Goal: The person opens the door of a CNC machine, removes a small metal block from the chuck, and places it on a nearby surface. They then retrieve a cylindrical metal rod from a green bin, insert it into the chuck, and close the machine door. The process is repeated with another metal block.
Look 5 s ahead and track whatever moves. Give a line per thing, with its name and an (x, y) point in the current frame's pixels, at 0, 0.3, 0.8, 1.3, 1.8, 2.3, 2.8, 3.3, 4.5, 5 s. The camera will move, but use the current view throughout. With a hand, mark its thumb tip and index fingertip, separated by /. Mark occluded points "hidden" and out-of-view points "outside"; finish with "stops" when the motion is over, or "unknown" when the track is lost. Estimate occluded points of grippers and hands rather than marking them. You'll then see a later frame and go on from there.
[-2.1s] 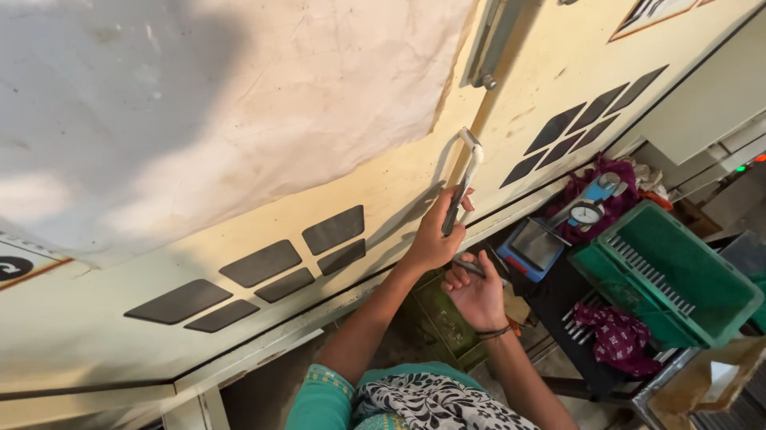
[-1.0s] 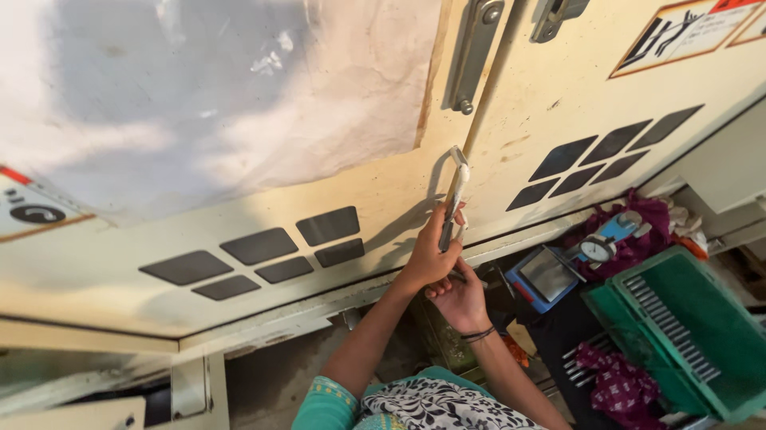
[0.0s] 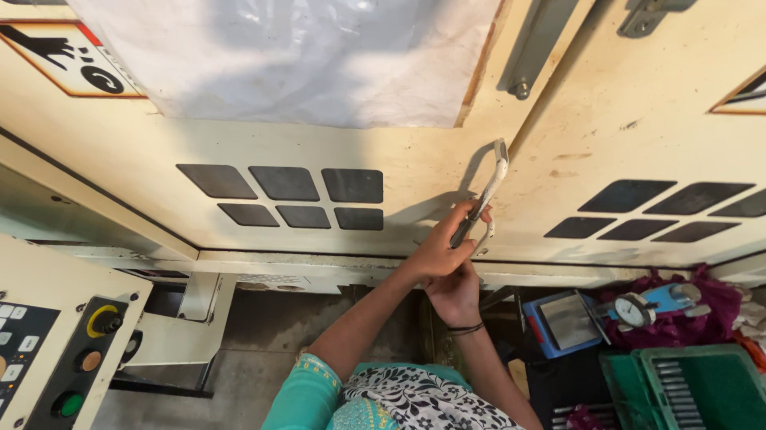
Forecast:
left hand: (469, 241)/(488, 210) (467, 245)/(485, 207) (471, 244)/(483, 203) (471, 243)/(483, 204) (470, 243)/(483, 206) (469, 242)/(481, 203) (469, 242)/(480, 203) (469, 243)/(477, 202) (468, 241)/(473, 197) (469, 242)/(472, 197)
right hand: (461, 252)/(442, 246) (460, 259)/(446, 263) (466, 270)/(457, 280) stops

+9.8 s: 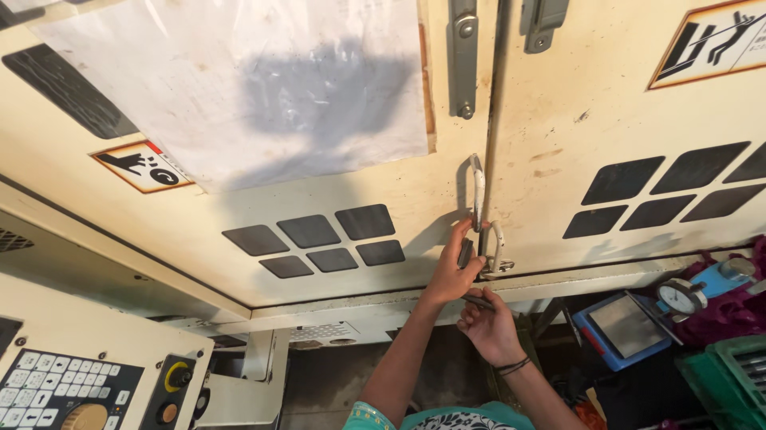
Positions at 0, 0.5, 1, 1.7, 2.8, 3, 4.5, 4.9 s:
right hand: (487, 289)/(477, 297) (499, 292)/(488, 300) (505, 291)/(491, 298) (486, 287)/(476, 295) (499, 293)/(489, 300) (502, 295)/(491, 302) (495, 295)/(481, 300) (502, 298)/(488, 303)

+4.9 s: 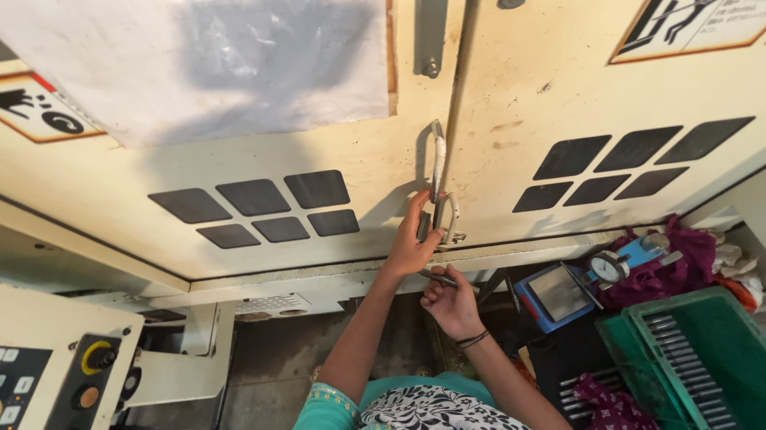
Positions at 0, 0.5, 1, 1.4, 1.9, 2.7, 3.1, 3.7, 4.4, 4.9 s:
cream sliding machine door: (249, 141) (249, 141) (249, 141) (249, 141) (249, 141) (145, 176) (131, 169) (93, 178) (92, 185) (95, 184)
dark unmachined metal rod: (438, 277) (435, 277) (429, 271) (432, 268) (421, 249) (362, 246) hidden hidden (288, 127) (283, 126)
shiny machined metal rod: hidden hidden hidden hidden hidden hidden hidden (263, 135) (289, 139) (279, 138)
small dark metal gauge block: (423, 226) (420, 228) (424, 216) (444, 205) (424, 195) (309, 226) (238, 248) (179, 267) (172, 270) (169, 269)
left hand: (439, 231)/(433, 189) (436, 233)/(432, 193) (439, 222)/(441, 194) (453, 221)/(445, 178) (437, 201)/(431, 161) (327, 226)/(320, 203) (258, 244)/(246, 225) (194, 257)/(180, 240) (187, 258)/(174, 248) (185, 257)/(172, 247)
right hand: (450, 268)/(437, 273) (447, 266)/(433, 272) (444, 260)/(429, 267) (442, 255)/(430, 264) (431, 224)/(423, 239) (379, 240)/(368, 238) (325, 188)/(318, 180) (255, 106)/(252, 120) (299, 103)/(273, 113) (287, 99)/(269, 118)

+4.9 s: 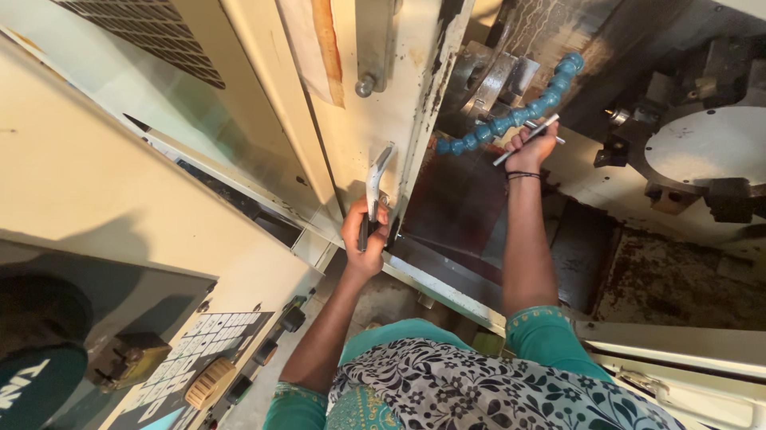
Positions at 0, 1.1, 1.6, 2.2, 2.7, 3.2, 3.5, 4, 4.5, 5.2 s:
cream sliding machine door: (353, 107) (357, 104) (360, 105) (367, 107) (449, 143) (574, 211) (532, 208) (532, 208) (532, 208) (542, 198)
dark unmachined metal rod: (545, 131) (532, 124) (527, 121) (521, 116) hidden hidden hidden hidden hidden hidden
shiny machined metal rod: (527, 140) (521, 159) (522, 161) (541, 212) (660, 314) (692, 380) (445, 312) (269, 352) (295, 367) (653, 304)
small dark metal gauge block: (363, 233) (365, 232) (366, 234) (394, 245) (528, 313) (615, 389) (402, 389) (283, 425) (314, 404) (444, 418)
left hand: (382, 228)/(379, 214) (385, 227)/(380, 214) (385, 228)/(382, 217) (415, 248)/(408, 219) (540, 324)/(556, 290) (626, 394)/(657, 362) (421, 382)/(413, 359) (255, 415)/(243, 407) (293, 387)/(288, 372) (443, 389)/(441, 373)
right hand: (572, 105)/(535, 113) (518, 135)/(538, 109) (519, 139)/(534, 111) (535, 204)/(549, 194) (644, 305)/(648, 301) (682, 385)/(672, 372) (447, 322)/(441, 308) (282, 351)/(251, 350) (310, 367)/(275, 350) (636, 294)/(660, 303)

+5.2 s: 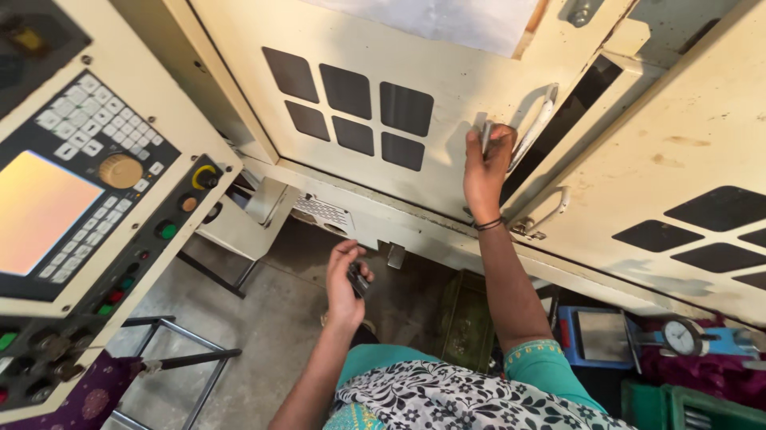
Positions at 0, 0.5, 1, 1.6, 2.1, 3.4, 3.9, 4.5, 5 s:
cream sliding machine door: (371, 54) (394, 83) (410, 87) (410, 133) stops
shiny machined metal rod: (486, 137) (508, 142) (520, 162) (498, 185) (449, 217) (439, 279) (427, 273) (420, 259) (427, 276)
small dark metal gauge block: (358, 279) (389, 283) (410, 282) (391, 266) (386, 264) (429, 303) (429, 286) (420, 267) (429, 280)
left hand: (353, 254)/(353, 245) (377, 274)/(383, 267) (396, 262)/(413, 254) (382, 249)/(398, 242) (371, 237)/(404, 245) (427, 269)/(439, 292) (424, 273)/(428, 283) (414, 261)/(420, 273) (422, 274)/(429, 283)
right hand: (473, 133)/(489, 134) (493, 142)/(512, 142) (508, 164)/(520, 160) (500, 196)/(501, 184) (450, 226)/(452, 213) (450, 289)/(449, 274) (444, 283)/(444, 265) (434, 269)/(433, 274) (442, 283)/(440, 300)

